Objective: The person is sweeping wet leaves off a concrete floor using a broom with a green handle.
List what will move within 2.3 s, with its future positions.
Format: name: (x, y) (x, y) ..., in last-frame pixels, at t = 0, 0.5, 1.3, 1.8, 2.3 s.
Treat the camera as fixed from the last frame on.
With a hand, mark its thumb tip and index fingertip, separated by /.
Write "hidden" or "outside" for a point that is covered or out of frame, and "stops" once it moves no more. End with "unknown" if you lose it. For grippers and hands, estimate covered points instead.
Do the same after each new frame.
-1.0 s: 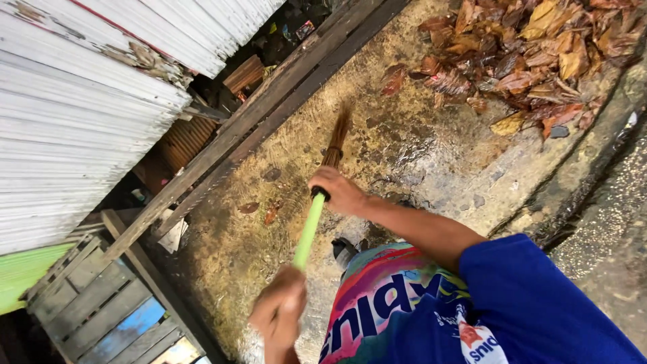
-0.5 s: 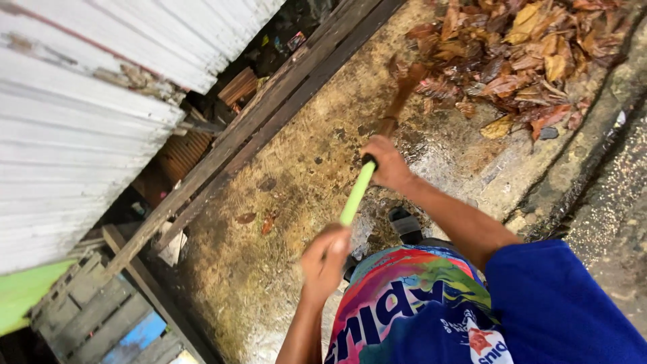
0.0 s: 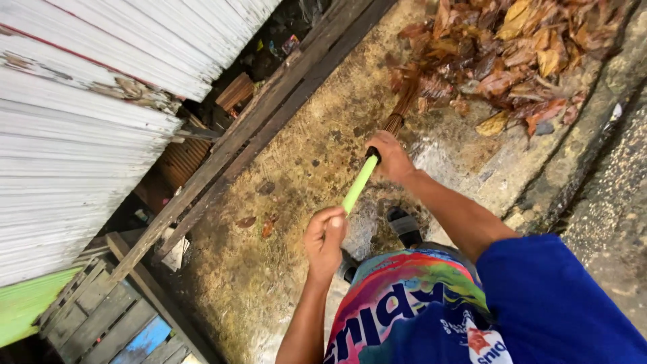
broom with green handle: (373, 156) (339, 203) (246, 296) outside outside
left hand: (339, 221)/(340, 211) (325, 278)/(319, 269) outside outside outside
right hand: (365, 157)/(363, 152) (338, 204)/(332, 189) (268, 284)/(256, 278) outside outside

